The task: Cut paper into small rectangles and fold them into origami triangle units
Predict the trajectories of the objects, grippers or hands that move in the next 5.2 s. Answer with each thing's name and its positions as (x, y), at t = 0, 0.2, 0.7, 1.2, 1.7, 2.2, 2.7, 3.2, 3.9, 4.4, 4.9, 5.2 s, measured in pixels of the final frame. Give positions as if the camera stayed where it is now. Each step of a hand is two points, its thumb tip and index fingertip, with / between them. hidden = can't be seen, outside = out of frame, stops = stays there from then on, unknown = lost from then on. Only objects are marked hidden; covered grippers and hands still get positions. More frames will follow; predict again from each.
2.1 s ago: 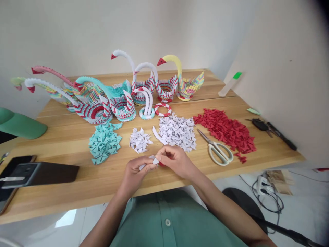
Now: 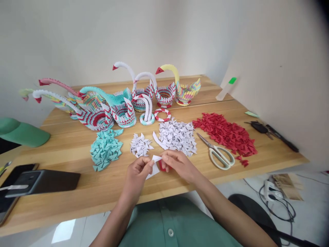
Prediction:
left hand: (154, 160)/(150, 170) (157, 162)/(154, 170) (156, 164)/(153, 172) (156, 162)/(153, 171) (156, 163)/(153, 171) (158, 167)/(155, 175) (157, 166)/(155, 174) (158, 166)/(157, 173) (155, 162)/(154, 169) (154, 162)/(155, 168) (156, 165)/(155, 159) (153, 163)/(156, 160)
right hand: (160, 156)/(160, 165) (158, 160)/(162, 166) (160, 158)/(162, 166) (160, 158)/(161, 164) (158, 159)/(161, 165) (157, 160)/(162, 166) (160, 158)/(165, 167) (157, 157)/(163, 166) (156, 166)/(161, 170) (160, 162)/(158, 162) (160, 161)/(157, 161) (159, 160)/(156, 159)

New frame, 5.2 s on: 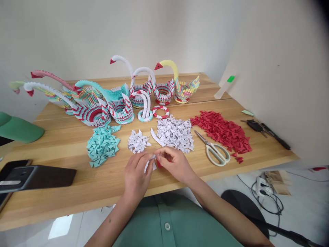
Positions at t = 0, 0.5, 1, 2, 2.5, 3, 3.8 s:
left hand: (151, 160)/(154, 156) (153, 160)/(155, 155) (154, 160)/(153, 161) (155, 158)/(154, 156) (156, 155)/(154, 162) stops

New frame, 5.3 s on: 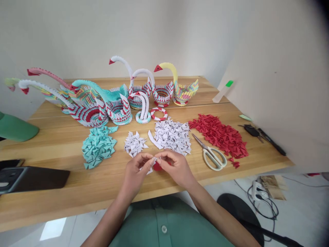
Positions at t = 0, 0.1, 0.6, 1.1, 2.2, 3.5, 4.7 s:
small white folded paper piece: (155, 160) (155, 160) (157, 159) (158, 157) (156, 160) (160, 159) (165, 153)
left hand: (154, 159)/(153, 159) (154, 161)/(154, 162) (152, 162)/(156, 162) (154, 161)/(158, 153) (154, 160)/(153, 152) (158, 159)/(160, 150) (160, 158)/(162, 152)
right hand: (158, 160)/(154, 159) (159, 160)/(155, 160) (160, 161)/(154, 158) (161, 159)/(157, 155) (159, 160)/(154, 156) (163, 159)/(162, 161) (169, 153)/(169, 153)

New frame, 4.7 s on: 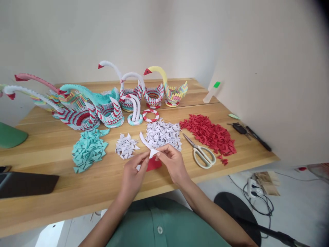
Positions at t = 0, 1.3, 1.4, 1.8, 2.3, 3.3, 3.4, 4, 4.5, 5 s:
small white folded paper piece: (153, 153) (144, 161) (144, 159) (143, 158) (142, 159) (145, 162) (146, 160) stops
left hand: (148, 158)/(151, 152) (142, 158)/(143, 163) (142, 157)/(143, 162) (142, 156)/(141, 163) (141, 158)/(140, 163) (141, 158)/(143, 163) (142, 158)/(144, 163) (143, 163)/(146, 168) (146, 160)/(147, 160) (144, 158)/(145, 160)
right hand: (157, 152)/(157, 152) (146, 156)/(146, 159) (146, 155)/(146, 156) (145, 153)/(145, 156) (144, 156)/(143, 159) (146, 158)/(147, 160) (148, 157)/(149, 159) stops

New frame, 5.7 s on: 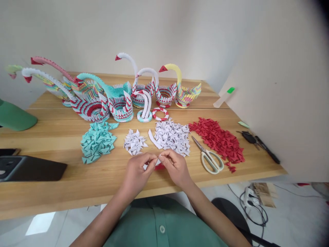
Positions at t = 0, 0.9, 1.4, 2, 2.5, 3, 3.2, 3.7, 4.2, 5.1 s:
small white folded paper piece: (158, 161) (156, 158) (152, 160) (157, 162) (159, 163) (159, 162) (158, 161) (157, 160) (162, 159) (166, 160)
left hand: (155, 159)/(156, 166) (155, 160)/(155, 162) (154, 158)/(155, 165) (155, 164)/(158, 162) (157, 165)/(158, 167) (157, 163)/(158, 165) (154, 161)/(154, 165) (156, 158)/(158, 157) (160, 156)/(160, 161) (164, 162)/(165, 168)
right hand: (160, 156)/(159, 160) (160, 157)/(158, 159) (162, 159)/(153, 160) (160, 162)/(157, 160) (162, 161)/(158, 165) (163, 160)/(160, 165) (160, 162)/(158, 163) (162, 162)/(158, 163) (167, 159)/(163, 161) (171, 159)/(170, 166)

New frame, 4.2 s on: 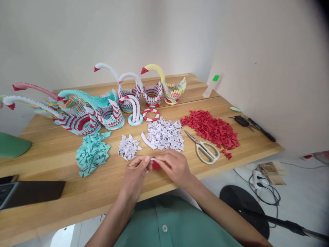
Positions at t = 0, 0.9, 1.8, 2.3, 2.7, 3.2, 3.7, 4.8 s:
small white folded paper piece: (153, 159) (157, 159) (149, 160) (152, 160) (150, 163) (152, 164) (144, 160) (135, 156)
white-handled scissors: (203, 148) (203, 148) (203, 148) (203, 148) (203, 148) (203, 148) (203, 148) (168, 177)
left hand: (150, 157)/(152, 161) (156, 162)/(157, 168) (147, 159)/(147, 165) (149, 163)/(151, 165) (147, 161)/(147, 167) (150, 162)/(153, 159) (141, 158)/(142, 158) (133, 154)/(133, 154)
right hand: (158, 159)/(155, 161) (160, 158)/(161, 165) (153, 162)/(152, 166) (154, 157)/(157, 167) (153, 163)/(152, 165) (153, 160)/(155, 168) (188, 147)/(184, 146) (173, 180)/(162, 169)

